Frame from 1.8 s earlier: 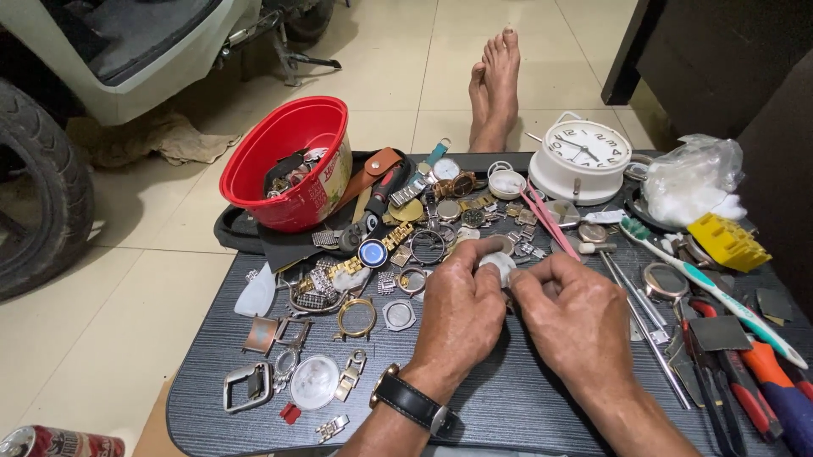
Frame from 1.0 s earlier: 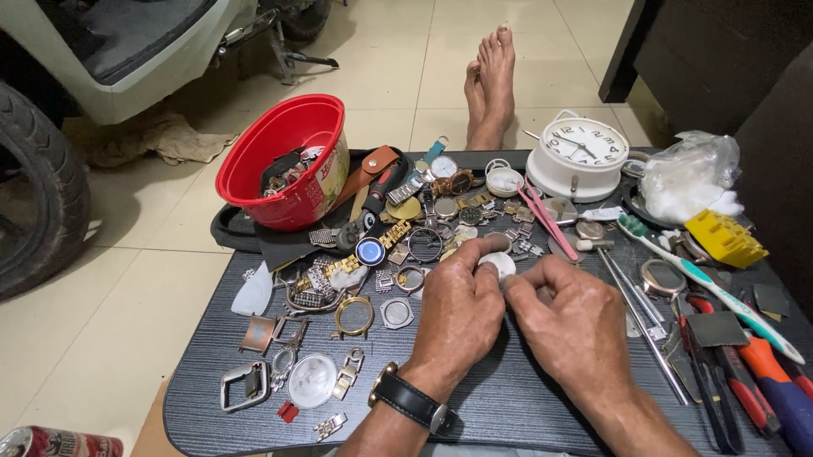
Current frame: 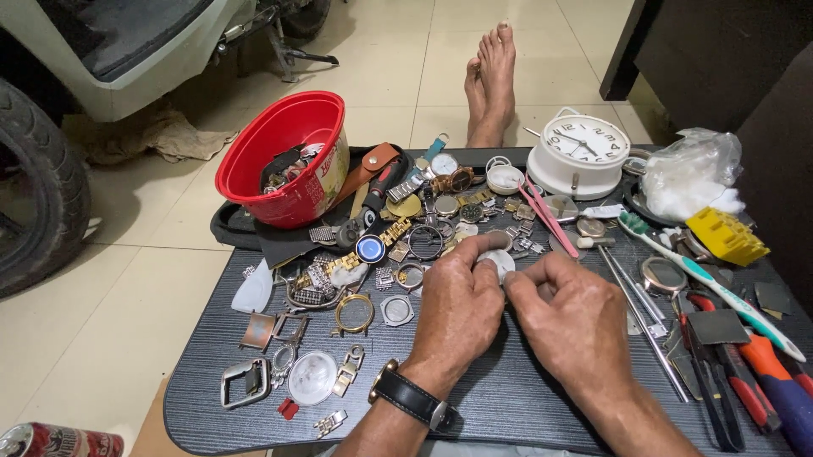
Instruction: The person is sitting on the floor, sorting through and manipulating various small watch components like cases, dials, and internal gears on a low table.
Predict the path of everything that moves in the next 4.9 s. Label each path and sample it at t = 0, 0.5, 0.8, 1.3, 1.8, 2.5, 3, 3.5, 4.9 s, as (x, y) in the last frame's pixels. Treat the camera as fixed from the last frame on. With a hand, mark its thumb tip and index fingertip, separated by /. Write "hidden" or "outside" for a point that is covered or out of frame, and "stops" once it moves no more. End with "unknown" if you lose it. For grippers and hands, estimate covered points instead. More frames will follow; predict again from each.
right hand: (517, 283)/(521, 297) (516, 284)/(522, 297) (517, 289)/(522, 300) (518, 286)/(520, 297) (533, 264)/(533, 279) (529, 271)/(526, 266) (518, 283)/(521, 292) (520, 284)/(521, 293) (517, 287)/(520, 299)

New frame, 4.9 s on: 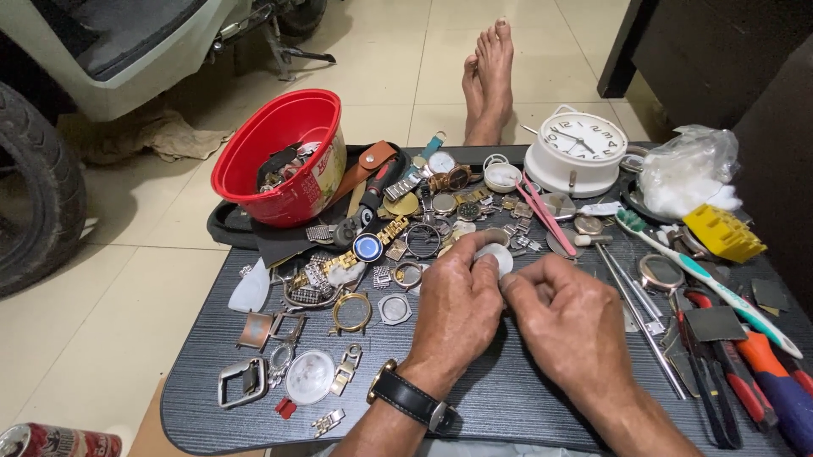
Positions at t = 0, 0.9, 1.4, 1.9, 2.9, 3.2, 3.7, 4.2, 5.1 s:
right hand: (516, 286)/(519, 298) (514, 290)/(517, 302) (513, 276)/(515, 290) (518, 273)/(520, 288) (519, 276)/(521, 284) (511, 280)/(512, 290) (514, 284)/(514, 296) (514, 289)/(518, 303) (510, 274)/(513, 268)

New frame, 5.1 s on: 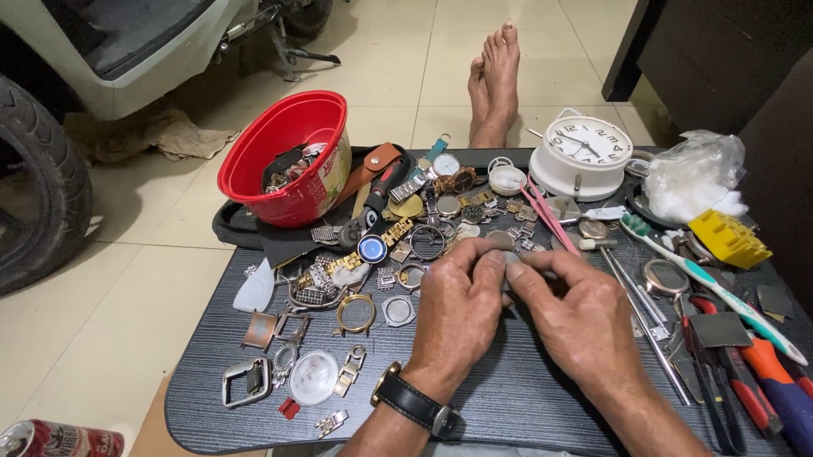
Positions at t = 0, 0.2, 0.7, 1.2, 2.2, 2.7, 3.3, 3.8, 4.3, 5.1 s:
round translucent watch crystal: (503, 260) (510, 262) (514, 267) (499, 255) (524, 297) stops
pink tweezers: (550, 218) (550, 218) (550, 218) (541, 213) (571, 244) (570, 244) (576, 284) stops
small thin metal screwdriver: hidden hidden hidden hidden (512, 258) (527, 310) (496, 343) stops
left hand: (500, 260)/(512, 248) (506, 272)/(521, 250) (519, 280)/(531, 251) (495, 259)/(502, 235) (512, 268)/(517, 255) (505, 265)/(512, 249) (508, 265)/(513, 251) (499, 261)/(514, 251) (488, 244)/(472, 217) (487, 250)/(481, 224)
right hand: (513, 275)/(516, 269) (522, 265)/(523, 282) (536, 254)/(536, 280) (555, 222)/(570, 205) (589, 263)/(595, 243) (561, 272)/(567, 253) (550, 197)/(550, 177) (537, 202)/(548, 201) (539, 197)/(529, 227) (532, 204)/(523, 191)

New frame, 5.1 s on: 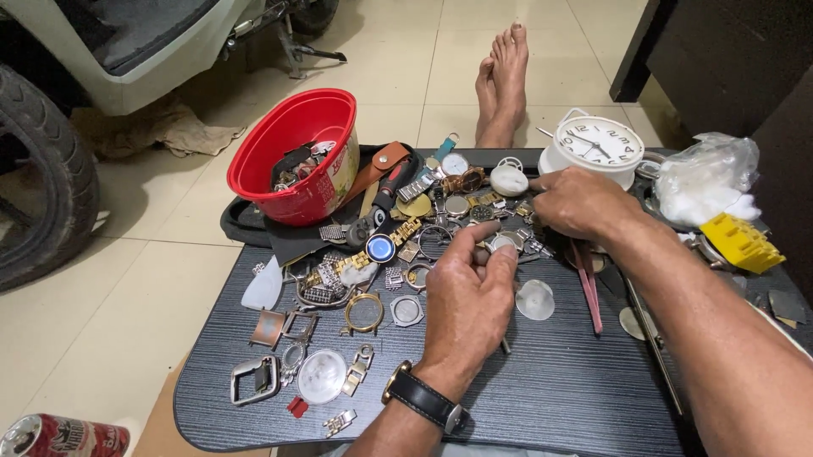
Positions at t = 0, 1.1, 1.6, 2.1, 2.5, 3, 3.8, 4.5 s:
pink tweezers: (588, 287) (617, 269) (594, 265) (571, 261) (586, 283) (604, 310) (604, 310) hidden
small silver watch case: hidden (508, 253) (510, 255) (511, 255) (533, 283) (552, 278) (549, 277) (537, 277)
left hand: (502, 253)/(495, 226) (516, 260)/(500, 239) (515, 259)/(517, 243) (512, 261)/(518, 234) (549, 285)/(549, 274) (560, 287)/(563, 276) (558, 292)/(555, 258) (526, 271)/(535, 260)
right hand: (546, 207)/(536, 194) (605, 274)/(625, 277) (578, 262)/(585, 248) (566, 281)/(566, 262) (577, 283)/(584, 253) (658, 293)/(673, 303) (651, 305)/(669, 333) (553, 287)/(552, 296)

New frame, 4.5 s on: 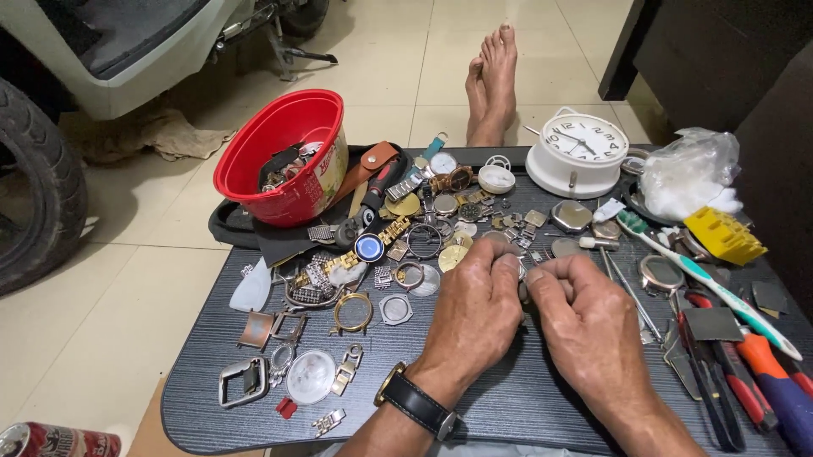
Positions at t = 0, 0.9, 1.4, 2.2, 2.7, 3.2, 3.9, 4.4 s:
small silver watch case: (521, 270) (518, 270) (518, 272) (519, 273) (516, 268) (514, 267) (513, 264) (511, 257)
left hand: (509, 264)/(518, 254) (508, 263)/(508, 252) (507, 258)/(502, 250) (506, 258)/(504, 254) (507, 254)/(505, 250) stops

